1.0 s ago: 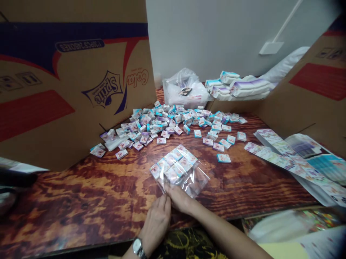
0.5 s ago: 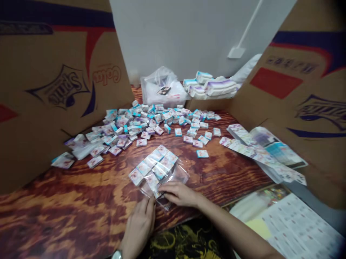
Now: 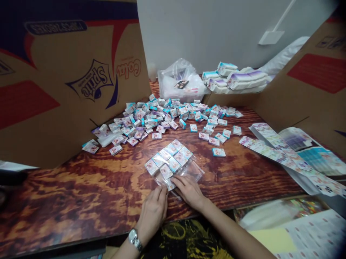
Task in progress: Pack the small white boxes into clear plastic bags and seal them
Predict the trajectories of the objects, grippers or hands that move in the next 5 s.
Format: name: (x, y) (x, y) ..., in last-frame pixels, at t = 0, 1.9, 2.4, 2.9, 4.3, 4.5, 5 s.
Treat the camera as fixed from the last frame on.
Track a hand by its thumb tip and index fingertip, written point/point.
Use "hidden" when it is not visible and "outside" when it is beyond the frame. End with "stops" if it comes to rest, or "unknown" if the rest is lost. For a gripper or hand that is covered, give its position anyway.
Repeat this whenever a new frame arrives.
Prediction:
stack of small white and blue boxes: (218, 152) (216, 140) (227, 133) (222, 156) (190, 189) (175, 188) (170, 185)
right hand: (177, 188)/(171, 180) (217, 141)/(215, 134) (231, 135)/(224, 126) (224, 163)/(221, 148) (199, 195)/(190, 183) (182, 195)/(171, 186) (176, 191)/(166, 182)

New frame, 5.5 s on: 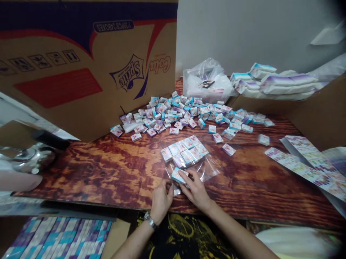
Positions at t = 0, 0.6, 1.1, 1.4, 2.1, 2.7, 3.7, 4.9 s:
stack of small white and blue boxes: (179, 176) (177, 174) (177, 174) (177, 175) (176, 173) (172, 165) hidden hidden
left hand: (172, 185)/(172, 183) (172, 187)/(174, 189) (170, 179)/(170, 174) (168, 177)/(169, 179) (169, 179)/(171, 180) (168, 177)/(170, 179) (177, 192)/(185, 186) (167, 184)/(165, 191)
right hand: (183, 184)/(179, 172) (179, 182)/(176, 171) (179, 182)/(177, 172) (180, 183)/(177, 173) (182, 186)/(177, 183) (179, 179)/(177, 176) (196, 173)/(194, 170) (184, 192)/(185, 195)

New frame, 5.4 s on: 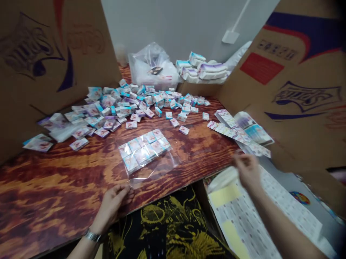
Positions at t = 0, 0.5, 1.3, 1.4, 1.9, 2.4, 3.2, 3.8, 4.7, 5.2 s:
clear plastic bag filled with small boxes: (147, 153) (147, 155) (146, 150) (146, 150) (147, 150) (146, 148) (146, 148) (147, 149) (143, 144) (141, 144)
left hand: (134, 187)/(131, 189) (130, 191)/(126, 186) (128, 179)/(136, 177) (128, 181)/(134, 179) (128, 176)/(131, 176) (124, 163)/(124, 167) (125, 160)/(124, 167) (126, 160)/(126, 168) (139, 152)/(120, 148) unknown
right hand: (237, 157)/(239, 158) (214, 232)/(215, 232) (174, 157)/(171, 160) (175, 156)/(172, 158) (171, 149)/(170, 150) (167, 142)/(170, 147) (166, 141)/(170, 145) (167, 138)/(167, 141) (152, 144)/(162, 132) (163, 135)/(163, 133)

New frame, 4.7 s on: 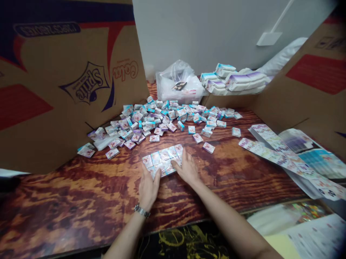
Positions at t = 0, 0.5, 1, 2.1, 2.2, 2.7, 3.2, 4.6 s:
clear plastic bag filled with small boxes: (164, 160) (162, 160) (178, 167) (178, 167) (178, 167) (178, 167) (178, 167) (164, 163)
small white label sticker: hidden hidden hidden hidden hidden (297, 241) outside (170, 165)
right hand: (173, 161)/(184, 148) (185, 153)/(185, 150) (323, 252)/(326, 237) (314, 253)/(296, 241) (314, 254)/(296, 243) (307, 249)/(290, 238) outside (170, 158)/(170, 160)

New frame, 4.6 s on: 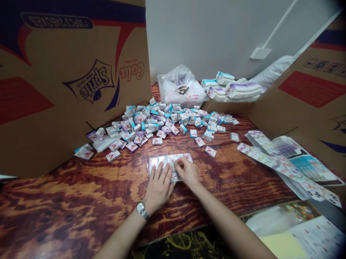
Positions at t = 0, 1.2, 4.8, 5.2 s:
empty clear plastic bag: hidden hidden (271, 227) (266, 222)
left hand: (172, 183)/(173, 169) (175, 177)/(169, 159) unknown

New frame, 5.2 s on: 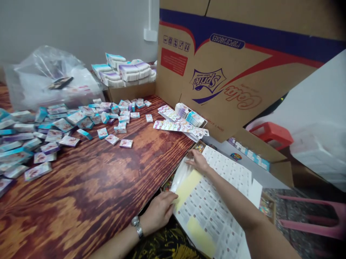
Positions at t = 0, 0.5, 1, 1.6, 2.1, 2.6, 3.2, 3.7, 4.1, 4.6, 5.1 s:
empty clear plastic bag: (182, 173) (185, 170) (188, 167) (185, 172) (188, 167) (177, 169) (141, 174) (113, 178) (103, 186) (93, 200) (86, 201)
left hand: (173, 204)/(180, 197) (182, 201)/(186, 189) (188, 177)/(186, 168) (183, 169)/(180, 176) (186, 172)/(184, 164) (174, 162)/(173, 166) (121, 160)/(120, 165) (71, 183)/(72, 182) (59, 189)/(62, 188) (57, 230)/(21, 220) (51, 245)/(49, 218)
right hand: (186, 161)/(188, 153) (195, 159)/(195, 161) (200, 163)/(198, 164) (192, 161)/(190, 157) (194, 154)/(193, 158) (180, 158)/(177, 155) (186, 170)/(182, 160) (181, 165)/(179, 160) (91, 206)/(82, 193) (90, 189)/(88, 190) (75, 207)/(61, 213)

